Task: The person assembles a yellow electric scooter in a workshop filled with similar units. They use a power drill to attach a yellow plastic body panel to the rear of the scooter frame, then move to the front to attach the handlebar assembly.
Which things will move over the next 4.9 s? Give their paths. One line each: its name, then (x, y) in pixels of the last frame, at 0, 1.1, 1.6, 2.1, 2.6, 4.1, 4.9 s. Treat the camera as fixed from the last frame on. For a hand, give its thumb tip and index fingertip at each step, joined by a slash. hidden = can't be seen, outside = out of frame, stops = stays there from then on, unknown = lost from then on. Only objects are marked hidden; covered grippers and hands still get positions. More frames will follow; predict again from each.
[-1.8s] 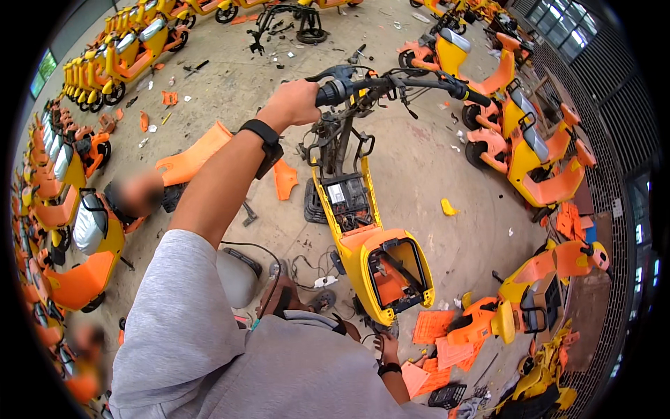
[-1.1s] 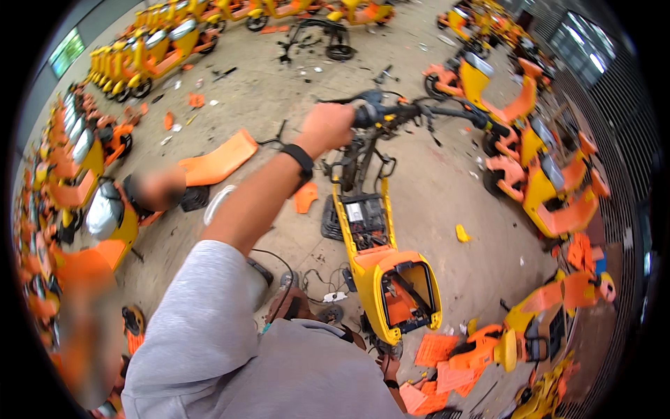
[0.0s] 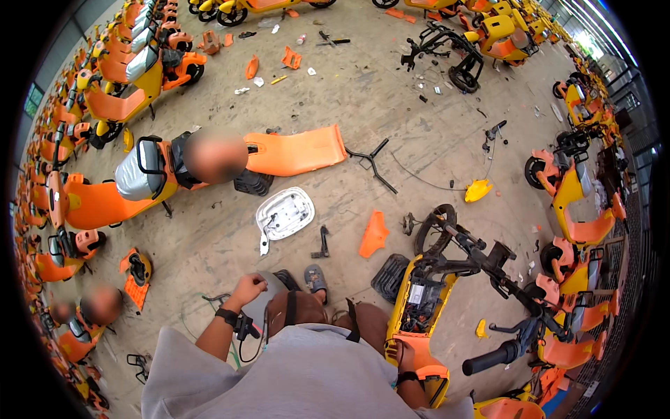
left hand: (264, 285)/(263, 286) (232, 258)/(234, 259) (241, 322)/(242, 322) (299, 305)/(302, 306) (242, 276)/(243, 280) (240, 155)/(238, 157) (359, 89)/(357, 90)
right hand: (398, 342)/(393, 342) (395, 288)/(395, 289) (371, 195)/(371, 199) (280, 154)/(283, 155) (309, 150)/(310, 154) (381, 225)/(378, 225) (212, 228)/(212, 229)

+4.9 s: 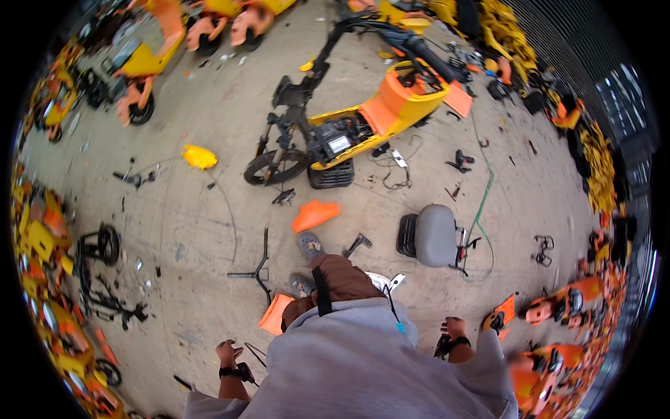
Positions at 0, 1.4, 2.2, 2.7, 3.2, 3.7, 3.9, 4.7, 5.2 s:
small white plastic part with black cable: (396, 282) (393, 285) (415, 304) (462, 247) (469, 129) (437, 110) (427, 101) (445, 88) (414, 61)
left hand: (232, 341)/(233, 341) (336, 208)/(333, 211) (330, 235)/(327, 238) (434, 189)/(427, 188) (447, 137)/(442, 141) (429, 91)/(429, 88) (428, 78)/(420, 72) (428, 60)/(425, 58) (428, 57)/(418, 52)
right hand: (447, 317)/(445, 316) (389, 291)/(386, 294) (413, 304)/(413, 307) (473, 246)/(472, 246) (496, 127)/(489, 126) (457, 100)/(451, 101) (439, 96)/(436, 97) (453, 61)/(449, 51) (435, 42)/(430, 42)

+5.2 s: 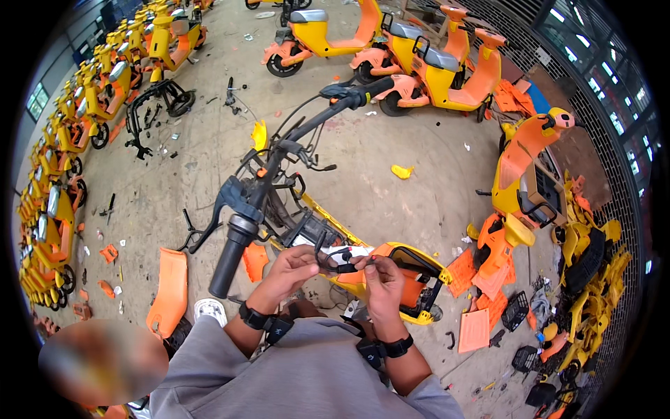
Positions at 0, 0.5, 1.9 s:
small white plastic part with black cable: (347, 257) (390, 305) (331, 219)
left hand: (315, 266)/(324, 250) (306, 227)/(309, 220) (293, 201)/(301, 206)
right hand: (367, 266)/(366, 259) (404, 262)/(400, 255) (326, 207)/(333, 206)

